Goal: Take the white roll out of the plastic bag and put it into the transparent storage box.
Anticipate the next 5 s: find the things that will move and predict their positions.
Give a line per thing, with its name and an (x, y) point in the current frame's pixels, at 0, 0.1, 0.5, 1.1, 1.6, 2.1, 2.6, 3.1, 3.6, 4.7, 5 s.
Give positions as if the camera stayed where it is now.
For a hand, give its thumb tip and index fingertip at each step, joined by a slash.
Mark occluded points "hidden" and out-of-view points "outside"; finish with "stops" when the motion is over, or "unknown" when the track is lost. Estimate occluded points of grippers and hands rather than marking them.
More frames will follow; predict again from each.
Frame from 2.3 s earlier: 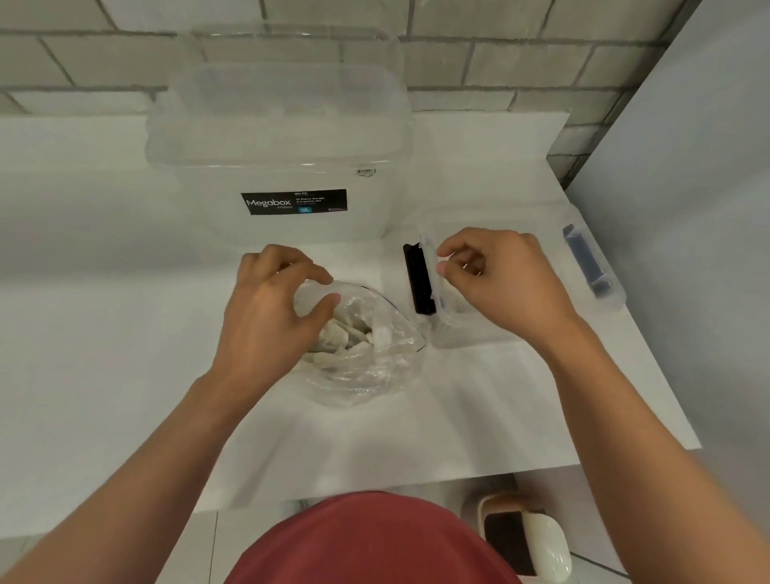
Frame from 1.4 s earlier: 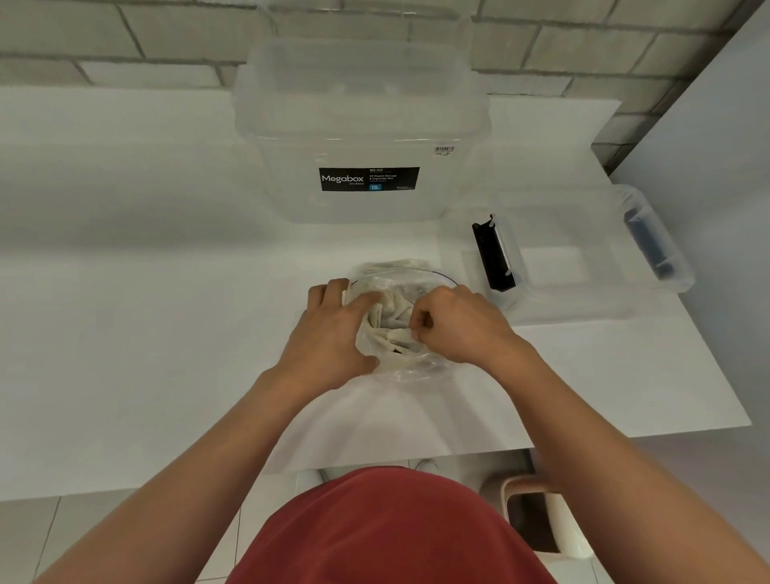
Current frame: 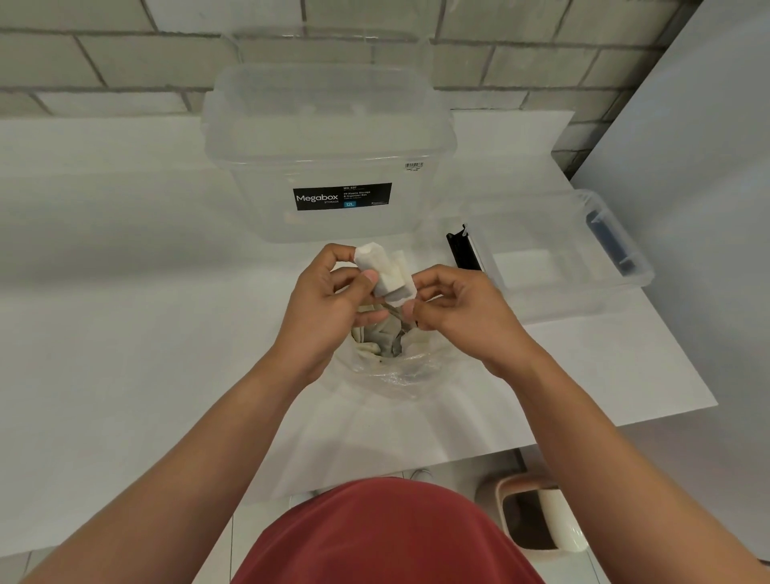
small white roll: (398, 277) (405, 274) (423, 252) (497, 226) (507, 284) hidden hidden hidden hidden hidden hidden
small white roll: (378, 266) (378, 266) (395, 284) (416, 275) (444, 266) (471, 270) (533, 244) (496, 286) hidden hidden hidden
left hand: (372, 273)/(369, 266) (374, 273)/(370, 266) (386, 287)/(386, 277) (409, 278)/(413, 266) (439, 277)/(439, 262) (468, 289)/(460, 266) (525, 258)/(512, 227) (526, 296)/(508, 275) (528, 294)/(513, 276) (362, 365)/(363, 309) (369, 355)/(371, 298)
right hand: (406, 307)/(403, 292) (415, 296)/(409, 286) (452, 262)/(441, 255) (522, 213)/(510, 209) (513, 282)/(504, 279) (496, 278)/(495, 274) (548, 230)/(544, 229) (510, 286)/(499, 286) (493, 290)/(484, 286) (363, 345)/(366, 348) (398, 330)/(388, 331)

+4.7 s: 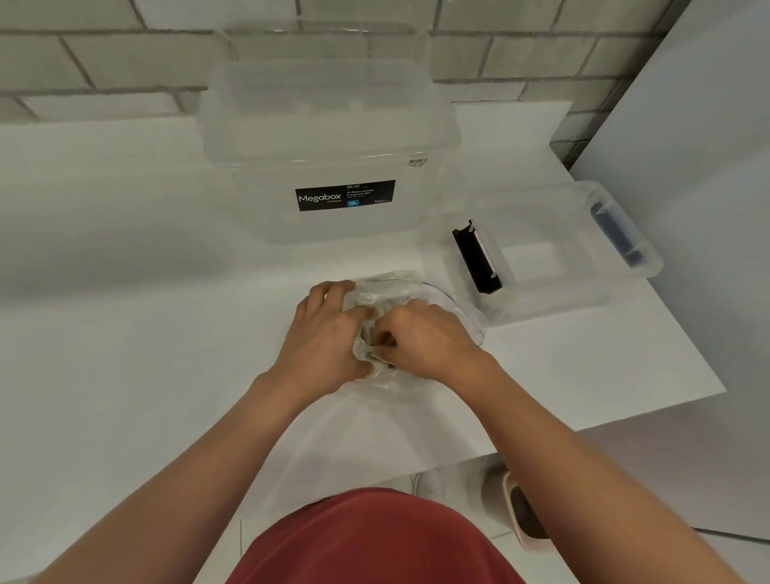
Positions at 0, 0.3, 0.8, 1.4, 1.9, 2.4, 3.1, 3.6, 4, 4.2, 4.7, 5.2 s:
small white roll: hidden (384, 333) (417, 271) (512, 241) (537, 233) (506, 254) (505, 249) stops
small white roll: hidden hidden hidden hidden hidden hidden hidden hidden hidden hidden (395, 320) (421, 299)
left hand: (374, 367)/(372, 310) (382, 356)/(381, 298) (411, 293)/(413, 273) (480, 270)/(477, 241) (548, 288)/(510, 245) (547, 283)/(511, 241) (544, 285)/(513, 240) (370, 333)/(363, 316) (356, 370)/(363, 313) (363, 368)/(366, 313) (388, 333)/(385, 279) (428, 311)/(427, 306)
right hand: (375, 347)/(377, 349) (410, 330)/(400, 332) (427, 295)/(435, 289) (537, 226)/(531, 223) (551, 221)/(546, 219) (518, 240)/(512, 236) (512, 225)/(522, 217) (448, 298)/(444, 293) (407, 334)/(405, 329) (401, 336)/(398, 335) (419, 306)/(400, 308) (440, 280)/(428, 274)

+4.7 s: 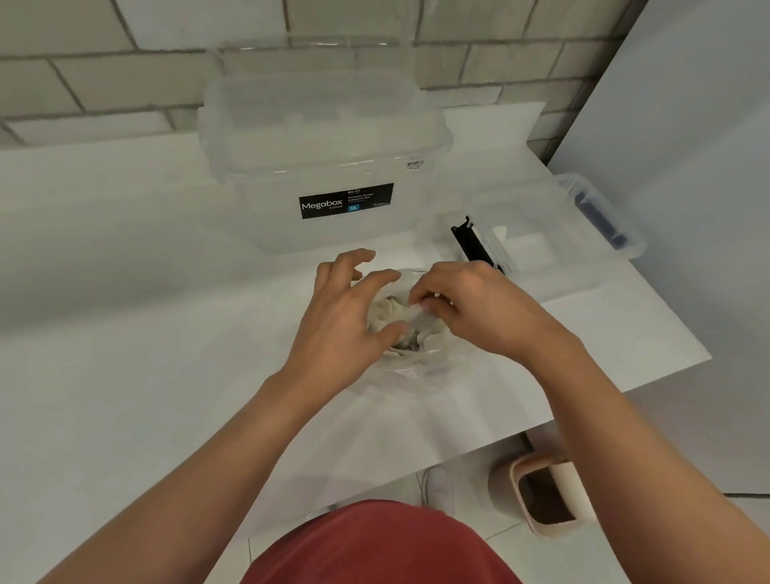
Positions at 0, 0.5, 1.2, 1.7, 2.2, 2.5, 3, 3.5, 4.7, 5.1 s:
small white roll: (410, 314) (436, 291) (533, 216) (502, 244) (503, 238) (503, 238) (503, 238) hidden hidden hidden
small white roll: hidden hidden hidden hidden hidden hidden hidden (414, 299) (447, 251) (512, 226)
left hand: (406, 327)/(398, 275) (442, 302)/(441, 298) (549, 272)/(526, 251) (544, 272)/(521, 256) (500, 266)/(492, 249) (393, 312)/(387, 297) (385, 365)/(370, 316) (425, 316)/(411, 269) (444, 271)/(446, 259) (498, 245)/(491, 222)
right hand: (431, 299)/(413, 302) (453, 271)/(441, 267) (550, 201)/(541, 207) (514, 228)/(508, 233) (531, 213)/(524, 208) (460, 277)/(451, 273) (397, 333)/(402, 332) (439, 277)/(418, 284) (452, 275)/(448, 260) (536, 211)/(534, 208)

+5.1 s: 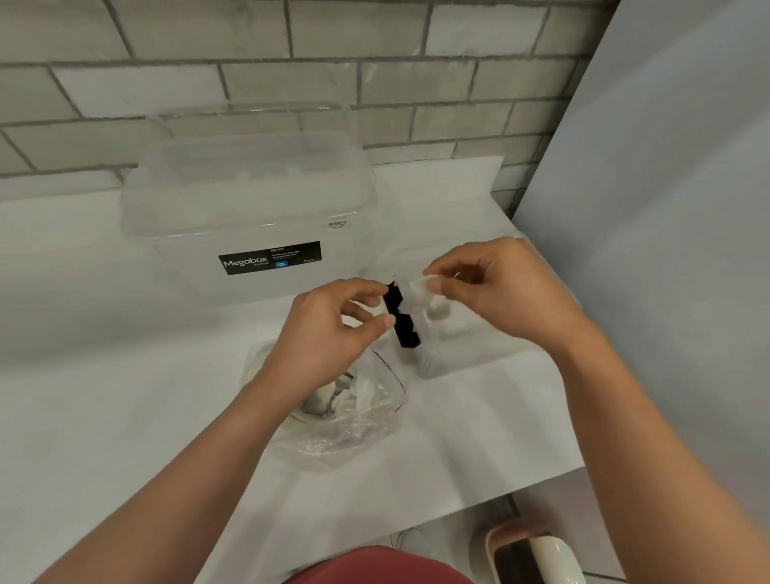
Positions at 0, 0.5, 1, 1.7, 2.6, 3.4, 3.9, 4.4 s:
small white roll: (414, 294) (456, 315) (445, 306) (430, 305) (430, 305) hidden hidden hidden
small white roll: hidden hidden hidden hidden (325, 368) (397, 293) (451, 319) (447, 310)
left hand: (392, 315)/(388, 290) (450, 341)/(433, 319) (444, 342)/(431, 311) (272, 437)/(272, 380) (282, 389)/(283, 355) (371, 332)/(369, 309) (441, 339)/(434, 317) (442, 343)/(434, 318)
right hand: (430, 282)/(427, 278) (464, 299)/(456, 299) (454, 286)/(455, 283) (332, 382)/(332, 386) (329, 365)/(329, 361) (409, 281)/(410, 280) (465, 311)/(458, 309) (450, 298)/(453, 288)

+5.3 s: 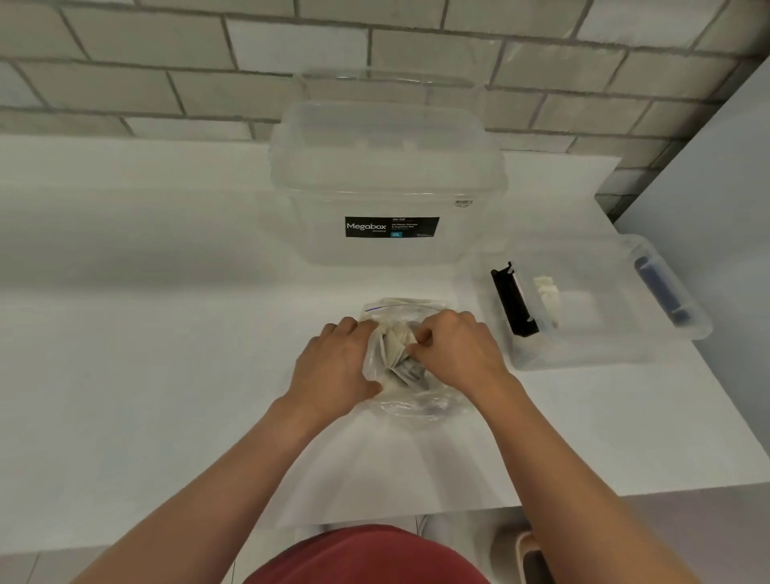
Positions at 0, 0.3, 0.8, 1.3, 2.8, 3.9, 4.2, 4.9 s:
small white roll: hidden (410, 349) (425, 316) (520, 292) hidden hidden hidden hidden
small white roll: hidden hidden hidden hidden hidden (405, 352) (426, 332) (451, 327)
left hand: (381, 384)/(375, 322) (384, 380)/(377, 321) (432, 343)/(421, 278) (493, 324)/(488, 290) (392, 341)/(384, 329) (390, 369)/(386, 317) (400, 334)/(395, 289) (438, 335)/(450, 329)
right hand: (417, 343)/(426, 354) (422, 340)/(419, 347) (449, 304)/(444, 300) (551, 275)/(540, 273) (489, 321)/(484, 317) (423, 357)/(423, 347) (450, 340)/(442, 329) (469, 320)/(462, 315)

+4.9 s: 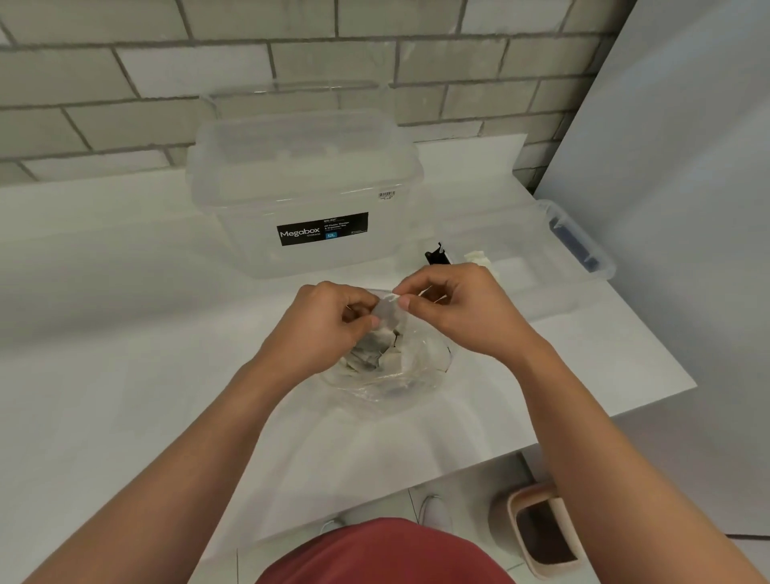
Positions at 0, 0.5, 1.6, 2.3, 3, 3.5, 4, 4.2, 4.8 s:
small white roll: (387, 309) (510, 216) (502, 280) hidden hidden hidden hidden hidden hidden
small white roll: hidden hidden hidden hidden (357, 311) (380, 288) (460, 259) (512, 222) (496, 291)
left hand: (377, 320)/(388, 312) (467, 284)/(461, 270) (394, 302)/(389, 290) (321, 387)/(331, 334) (363, 328)/(365, 306) (372, 310)/(367, 277) (439, 294)/(425, 250) (478, 285)/(470, 263) (504, 296)/(482, 279)
right hand: (402, 300)/(395, 296) (532, 201)/(527, 201) (490, 247)/(488, 246) (355, 369)/(365, 370) (369, 293)/(355, 296) (383, 301)/(387, 295) (474, 249)/(473, 248) (527, 212)/(526, 211) (504, 288)/(500, 285)

